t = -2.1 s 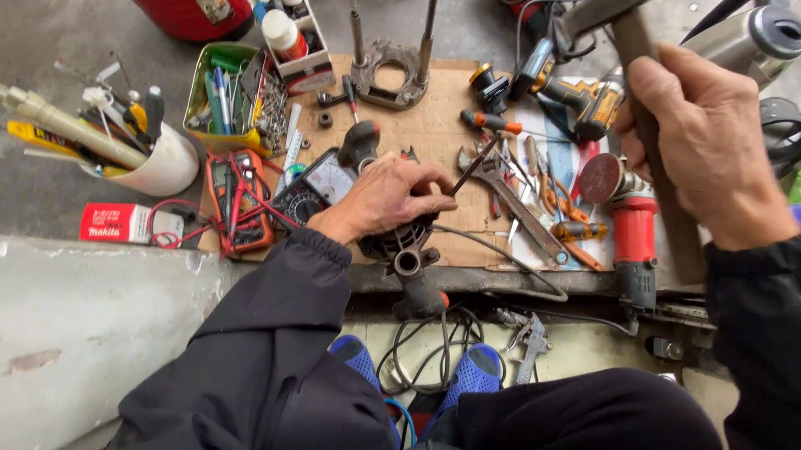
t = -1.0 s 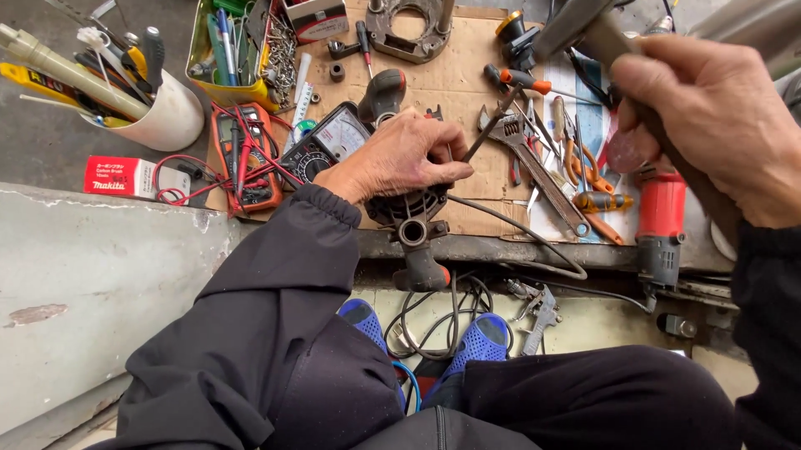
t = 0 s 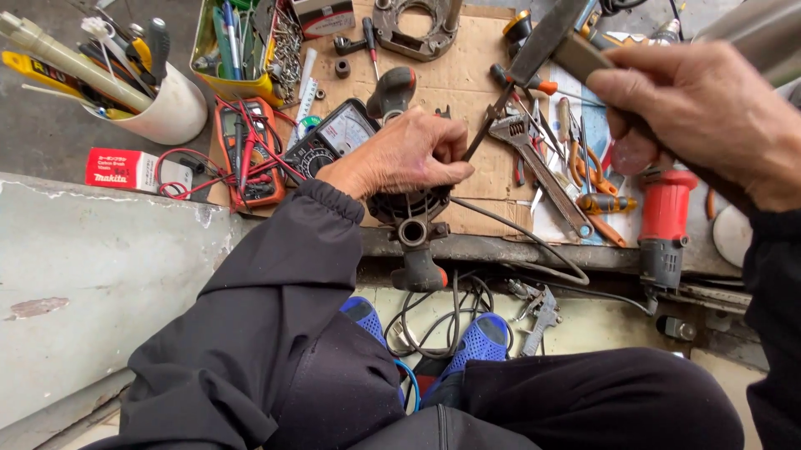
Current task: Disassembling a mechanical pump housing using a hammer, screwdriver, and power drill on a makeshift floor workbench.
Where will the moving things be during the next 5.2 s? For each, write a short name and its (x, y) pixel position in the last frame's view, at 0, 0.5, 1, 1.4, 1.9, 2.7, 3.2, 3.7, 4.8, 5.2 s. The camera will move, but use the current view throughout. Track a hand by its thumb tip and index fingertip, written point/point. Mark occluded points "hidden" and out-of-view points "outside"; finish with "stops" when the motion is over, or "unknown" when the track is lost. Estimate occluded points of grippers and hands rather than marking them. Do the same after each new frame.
wooden-handled hammer: (630, 110) (618, 109) (517, 200) (511, 207) stops
thin metal punch bit: (488, 122) (487, 127) (470, 130) (470, 125) (467, 120) (462, 113) stops
two-handled metal pump housing: (409, 190) (404, 194) (402, 189) (408, 179) (411, 168) (405, 162) (405, 162) (402, 173) stops
orange and black T-handle screwdriver: (607, 204) (607, 204) (607, 204) (607, 204) (607, 204) (607, 204) (586, 184) (655, 205) (504, 189) (447, 165)
left hand: (462, 169)/(444, 164) (459, 174)/(442, 167) (458, 168)/(440, 165) (480, 143)/(481, 135) (416, 126)/(392, 60) (402, 104)/(405, 74) (398, 102)/(405, 87) (405, 121)/(405, 96) (401, 121)/(404, 101) (404, 127)/(411, 102)
right hand: (604, 85)/(585, 94) (587, 89)/(581, 107) (501, 193)/(496, 191) (544, 116)/(522, 93) (493, 163)/(473, 147) (585, 217)/(589, 195) (566, 200)/(563, 174) (605, 179)/(615, 151) (472, 202)/(480, 188) (431, 173)/(438, 164)

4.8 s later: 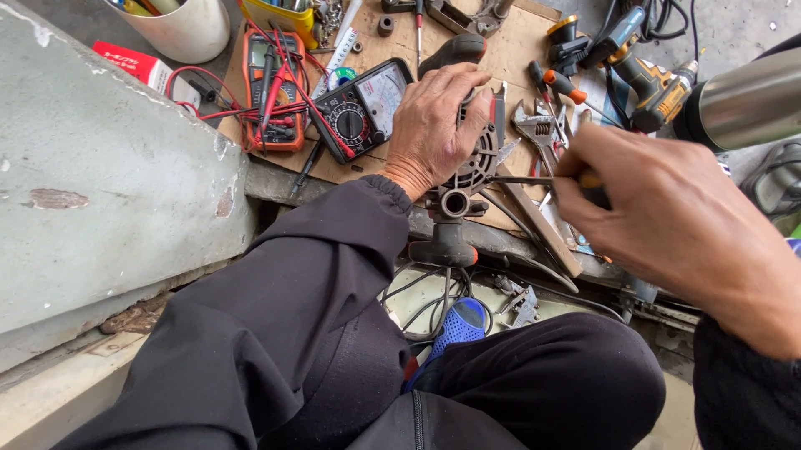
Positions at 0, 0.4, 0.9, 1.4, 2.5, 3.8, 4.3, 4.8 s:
two-handled metal pump housing: (463, 153) (464, 154) (475, 149) (474, 149) (495, 177) (484, 171) (482, 174) (488, 172)
orange and black T-handle screwdriver: (593, 185) (544, 151) (565, 126) (569, 148) (611, 147) (548, 66) (507, 134) (642, 136)
left hand: (487, 97)/(487, 78) (485, 103)/(491, 81) (485, 97)/(495, 85) (481, 102)/(485, 112) (537, 179)/(550, 165) (538, 172)/(507, 163) (518, 173)/(510, 167) (540, 177)/(515, 168)
right hand: (569, 191)/(578, 178) (535, 153)/(543, 145) (558, 130)/(560, 122) (550, 147)/(557, 145) (624, 103)/(702, 139) (702, 144)/(682, 143) (575, 157)/(569, 126) outside/(754, 110)

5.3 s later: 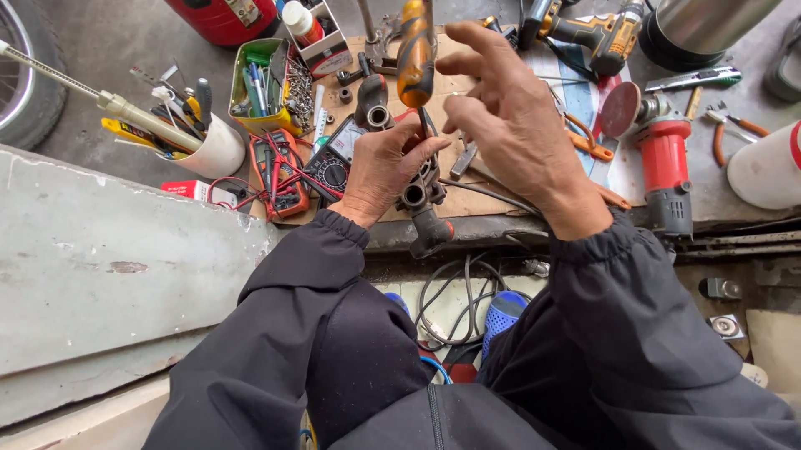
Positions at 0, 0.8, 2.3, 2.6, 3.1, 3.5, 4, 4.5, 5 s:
orange and black T-handle screwdriver: (416, 60) (434, 67) outside (511, 62) (452, 114) (460, 138) (474, 134) (479, 134) (531, 140)
left hand: (443, 143)/(425, 145) (443, 141)/(436, 140) (439, 166)/(437, 162) (452, 169)/(445, 149) (443, 164)/(443, 151) (442, 163)/(438, 153) (442, 159)/(430, 153) (440, 162)/(433, 145) (441, 166)/(432, 161)
right hand: (455, 109)/(452, 29) (487, 71)/(473, 9) outside (522, 86)/(535, 85) (483, 130)/(485, 122) (492, 139)/(491, 149) (504, 142)/(506, 152) (504, 142)/(505, 152) (558, 138)/(553, 150)

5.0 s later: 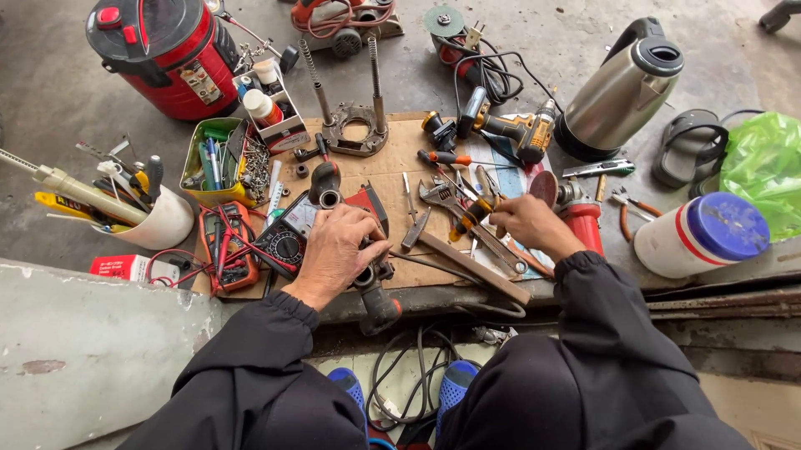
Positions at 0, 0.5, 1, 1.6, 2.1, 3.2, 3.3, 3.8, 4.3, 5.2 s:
two-handled metal pump housing: (353, 241) (355, 230) (355, 223) (354, 240) (353, 240) (338, 259) (336, 262) (331, 256) stops
yellow and black cordless drill: (514, 130) (524, 121) (526, 116) (690, 153) (641, 278) (486, 266) (481, 264) (403, 259) (380, 261) (376, 222)
left hand: (389, 247)/(379, 243) (384, 246)/(388, 236) (391, 236)/(380, 232) (388, 245)/(376, 246) (383, 253)/(379, 240) (338, 290)/(308, 265) (342, 296)/(305, 267) (339, 301)/(322, 290) (339, 299)/(323, 290) (336, 299)/(318, 282)
right hand: (493, 219)/(490, 229) (516, 130)/(513, 145) (530, 108)/(524, 114) (753, 117)/(736, 72) (614, 238)/(576, 229) (466, 292)/(479, 274) (467, 290)/(475, 272) (405, 296)/(404, 272) (387, 294)/(394, 280) (428, 255)/(397, 221)

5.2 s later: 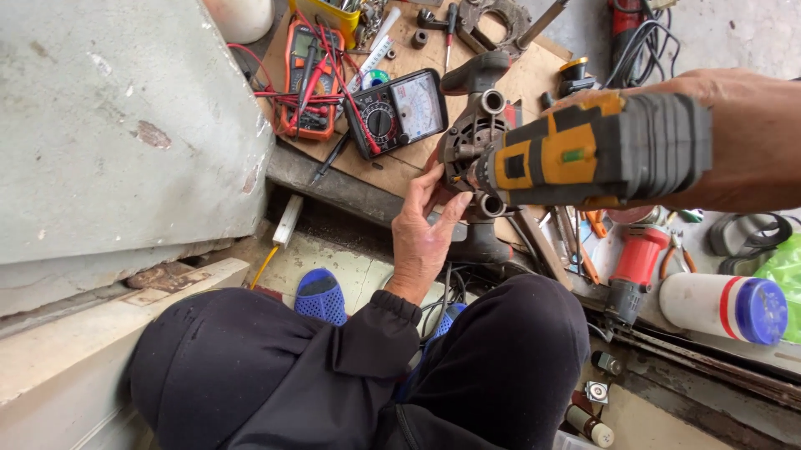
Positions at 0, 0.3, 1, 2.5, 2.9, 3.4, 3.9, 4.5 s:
yellow and black cordless drill: (607, 153) (632, 130) (635, 137) (632, 141) (635, 143) (640, 145) (688, 100) (651, 90)
left hand: (469, 203)/(447, 173) (468, 202)/(447, 172) (467, 198)/(442, 162) (470, 199)/(446, 164) (470, 200)/(453, 176) (470, 200)/(452, 177) (467, 190)/(445, 165) (465, 148)/(454, 126)
right hand: (627, 218)/(599, 161) (590, 202)/(559, 144) (549, 204)/(539, 192) (548, 208)/(551, 181) (550, 210)/(558, 193) (556, 212)/(567, 199) (592, 143)/(590, 113) (575, 140)/(574, 124)

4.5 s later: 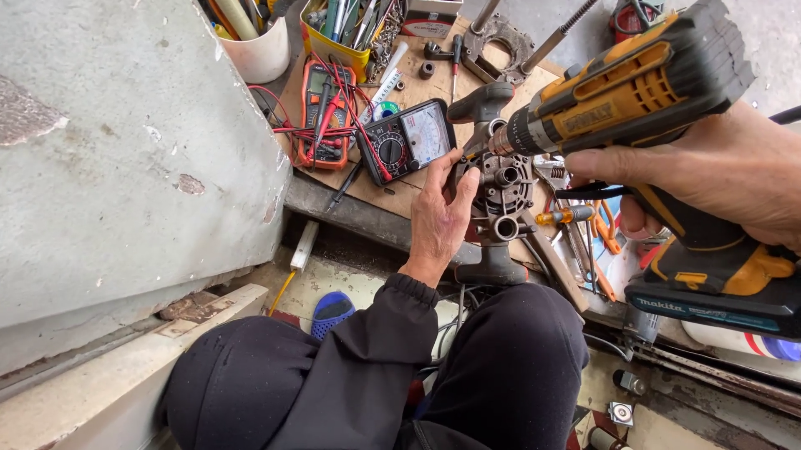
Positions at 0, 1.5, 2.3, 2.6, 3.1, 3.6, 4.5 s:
yellow and black cordless drill: (651, 125) (606, 90) (611, 110) (610, 108) (613, 110) (616, 110) (717, 119)
left hand: (474, 177)/(463, 155) (472, 178)/(462, 156) (479, 189)/(464, 161) (480, 190)/(466, 162) (480, 190)/(467, 163) (479, 189)/(464, 164) (498, 181)/(482, 146)
right hand: (580, 172)/(578, 155) (566, 155)/(560, 122) (570, 169)/(572, 149) (568, 174)/(579, 167) (574, 177)/(587, 169) (577, 179)/(597, 179) (646, 168)/(651, 152)

